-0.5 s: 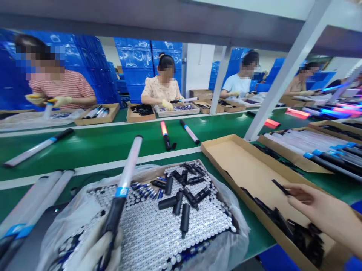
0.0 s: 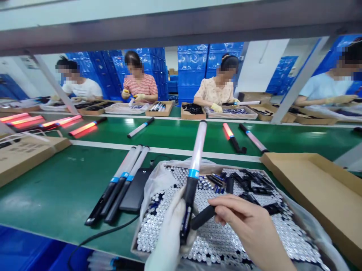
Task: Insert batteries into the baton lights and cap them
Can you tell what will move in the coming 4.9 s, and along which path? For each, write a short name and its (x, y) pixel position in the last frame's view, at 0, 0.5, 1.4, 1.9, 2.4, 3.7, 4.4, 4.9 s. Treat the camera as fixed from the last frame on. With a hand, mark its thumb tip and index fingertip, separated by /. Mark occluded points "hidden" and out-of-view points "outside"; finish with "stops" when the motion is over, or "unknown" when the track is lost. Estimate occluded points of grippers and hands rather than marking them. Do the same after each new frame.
baton light with black handle: (193, 178) (199, 177) (141, 132) (166, 135) (212, 141) stops
baton light with black handle: (124, 177) (124, 177) (124, 177) (124, 177) (124, 177) (180, 172) (189, 173) (192, 174)
black battery cover: (203, 218) (183, 220) hidden hidden hidden hidden hidden hidden
left hand: (185, 199)/(184, 189) (175, 200)/(186, 194) (153, 141)/(154, 142) unknown
right hand: (215, 202)/(207, 205) (191, 201)/(184, 207) unknown

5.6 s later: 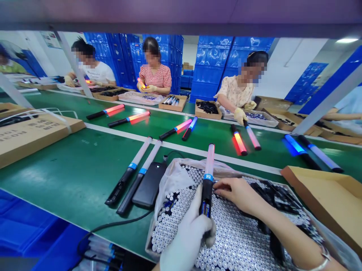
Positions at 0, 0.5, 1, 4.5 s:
baton light with black handle: (208, 181) (209, 182) (211, 182) (218, 177)
left hand: (211, 222)/(200, 189) (203, 194)/(203, 190) (202, 197)/(202, 190) (196, 204)/(196, 194)
right hand: (216, 190)/(212, 190) (224, 201)/(216, 207) (225, 202)/(215, 205) (234, 234)/(235, 228)

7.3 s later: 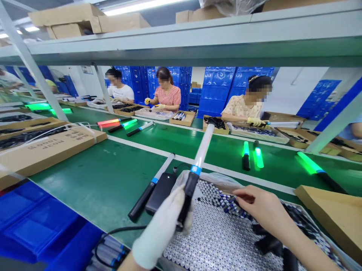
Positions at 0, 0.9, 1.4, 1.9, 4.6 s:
baton light with black handle: (195, 174) (221, 184) (221, 190) (218, 190) (227, 192)
left hand: (187, 190)/(194, 195) (224, 209)/(219, 197) (225, 219)/(211, 200) (215, 206)/(211, 200) (220, 208)/(216, 201)
right hand: (238, 197)/(233, 197) (233, 228)/(225, 237) (232, 198)/(227, 200) (239, 194)/(239, 186) (228, 220)/(218, 213)

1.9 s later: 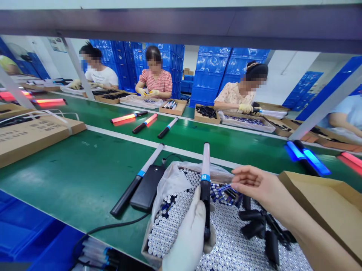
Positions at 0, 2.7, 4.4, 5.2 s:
baton light with black handle: (205, 181) (214, 184) (227, 191) (222, 190)
black battery cover: hidden hidden (240, 236) (230, 239)
left hand: (202, 199)/(199, 192) (207, 202)/(204, 192) (228, 221)/(211, 196) (217, 214)/(213, 199)
right hand: (227, 185)/(227, 176) (215, 212)/(205, 206) (252, 258)/(242, 220) (238, 248)/(235, 250)

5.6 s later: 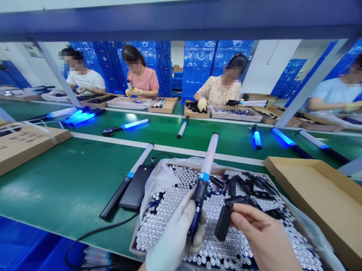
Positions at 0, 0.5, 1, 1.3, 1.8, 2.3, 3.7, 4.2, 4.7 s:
baton light with black handle: (203, 181) (261, 177) (235, 179) (221, 180) (203, 179) (199, 183) (207, 128) (215, 131) (215, 131)
black battery cover: hidden hidden outside (243, 215) (228, 217) (196, 226) hidden hidden hidden
left hand: (195, 200)/(197, 190) (211, 199)/(201, 189) unknown
right hand: (233, 211)/(228, 206) outside outside (251, 226)/(246, 216) (240, 217)/(231, 212) (209, 217)/(195, 218) unknown

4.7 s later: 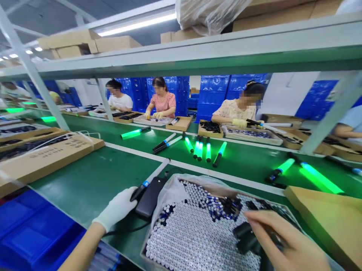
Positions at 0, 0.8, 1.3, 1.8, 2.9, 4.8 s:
baton light with black handle: (144, 186) (197, 186) (204, 188) (205, 186) (204, 192) hidden
left hand: (136, 200)/(140, 190) (190, 199)/(202, 199) (204, 208)/(208, 201) (206, 217)/(209, 208) (201, 217)/(207, 214) unknown
right hand: (250, 219)/(244, 213) (228, 203)/(223, 197) unknown

